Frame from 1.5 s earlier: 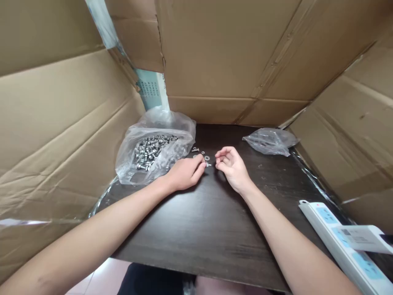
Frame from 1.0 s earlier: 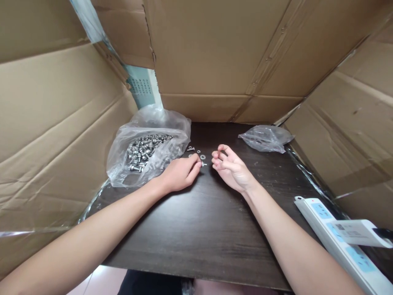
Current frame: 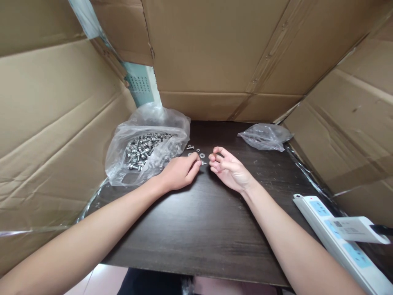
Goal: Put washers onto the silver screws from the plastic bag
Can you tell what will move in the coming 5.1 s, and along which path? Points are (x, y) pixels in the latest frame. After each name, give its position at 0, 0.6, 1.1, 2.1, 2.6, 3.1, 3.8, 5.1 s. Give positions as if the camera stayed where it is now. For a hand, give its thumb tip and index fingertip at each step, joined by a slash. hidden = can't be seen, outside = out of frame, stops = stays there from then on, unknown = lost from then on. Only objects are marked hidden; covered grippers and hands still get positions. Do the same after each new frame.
right hand: (216, 168)/(216, 152) (216, 153)/(233, 166) (206, 162)/(210, 170) (205, 163)/(209, 170) (206, 161)/(210, 170) (206, 162)/(210, 170) stops

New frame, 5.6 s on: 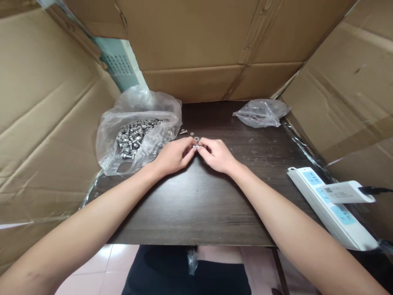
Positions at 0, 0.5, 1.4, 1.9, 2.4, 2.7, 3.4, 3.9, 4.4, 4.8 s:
right hand: (198, 147)/(203, 152) (198, 145)/(203, 150) (198, 142)/(203, 152) (199, 142)/(205, 152) (198, 140)/(205, 152) stops

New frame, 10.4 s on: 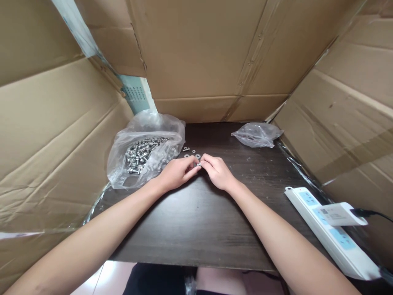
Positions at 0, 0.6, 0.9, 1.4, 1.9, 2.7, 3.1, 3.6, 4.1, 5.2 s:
right hand: (202, 162)/(204, 169) (202, 161)/(206, 171) (200, 161)/(207, 171) (201, 161)/(204, 169) (204, 165)/(199, 162) (203, 163)/(196, 158) (206, 166)/(196, 161) (202, 162)/(199, 165) (203, 161)/(205, 167) (200, 166)/(201, 171)

